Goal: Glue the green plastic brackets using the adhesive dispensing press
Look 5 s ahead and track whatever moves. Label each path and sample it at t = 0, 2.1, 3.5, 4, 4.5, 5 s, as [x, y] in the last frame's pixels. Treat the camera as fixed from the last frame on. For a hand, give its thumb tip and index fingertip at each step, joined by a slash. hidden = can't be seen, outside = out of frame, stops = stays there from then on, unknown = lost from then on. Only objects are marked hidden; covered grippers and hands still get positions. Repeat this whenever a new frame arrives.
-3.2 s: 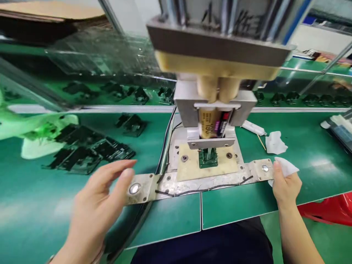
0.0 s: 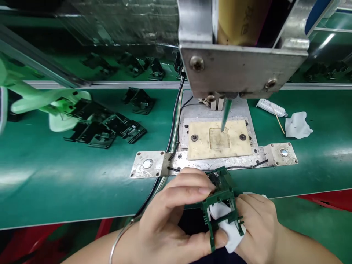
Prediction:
white wiping cloth: [228, 227] [298, 156] [289, 152] stops
right hand: [233, 219]/[232, 239] [289, 148]/[284, 149] [278, 145]/[279, 144] [279, 143]/[278, 141] [277, 145]/[278, 143] [276, 146]/[280, 146]

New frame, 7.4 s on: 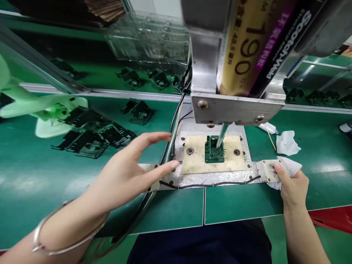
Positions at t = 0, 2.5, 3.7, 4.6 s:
white wiping cloth: [288, 168] [280, 169] stops
green plastic bracket: hidden [159, 132] [213, 151] [213, 151]
left hand: [179, 162]/[169, 137] [174, 143]/[175, 127] [147, 163]/[152, 154] [146, 159]/[152, 156]
right hand: [273, 163]/[279, 162] [270, 162]/[269, 161] [269, 163]/[271, 160] [270, 162]/[272, 160]

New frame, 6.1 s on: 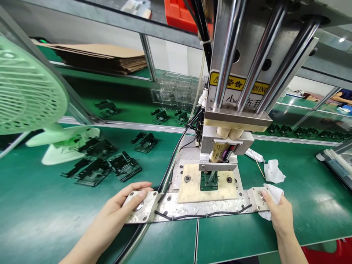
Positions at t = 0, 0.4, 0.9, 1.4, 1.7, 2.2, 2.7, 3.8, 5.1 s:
white wiping cloth: [273, 197] [275, 196] [273, 196] [275, 196] [276, 194] [275, 196] [272, 260] outside [274, 210]
green plastic bracket: [208, 180] [208, 180] [208, 180] [208, 180] [208, 180] [209, 182] [201, 228] outside hidden
left hand: [149, 186]/[149, 185] [151, 187]/[150, 186] [152, 190]/[149, 186] [155, 190]/[149, 185] [170, 182]/[162, 166] [218, 185]/[211, 174] [204, 253]/[205, 206] [194, 261]/outside unknown
right hand: [262, 190]/[264, 188] [262, 190]/[264, 188] [261, 190]/[264, 188] [262, 190]/[265, 189] [262, 190]/[266, 189] [262, 190]/[265, 190] [250, 244]/[260, 245] unknown

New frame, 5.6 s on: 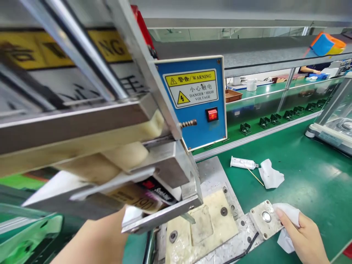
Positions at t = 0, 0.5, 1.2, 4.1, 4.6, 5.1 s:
white wiping cloth: [288, 220] [292, 216] [292, 214] [267, 188] [272, 194] [281, 200]
green plastic bracket: hidden hidden [163, 218] hidden hidden [205, 210]
right hand: [277, 212]/[274, 211] [279, 210]/[282, 212] [280, 207]/[283, 205] [250, 178]/[255, 184] [260, 195]/[260, 189] [271, 195]/[270, 190]

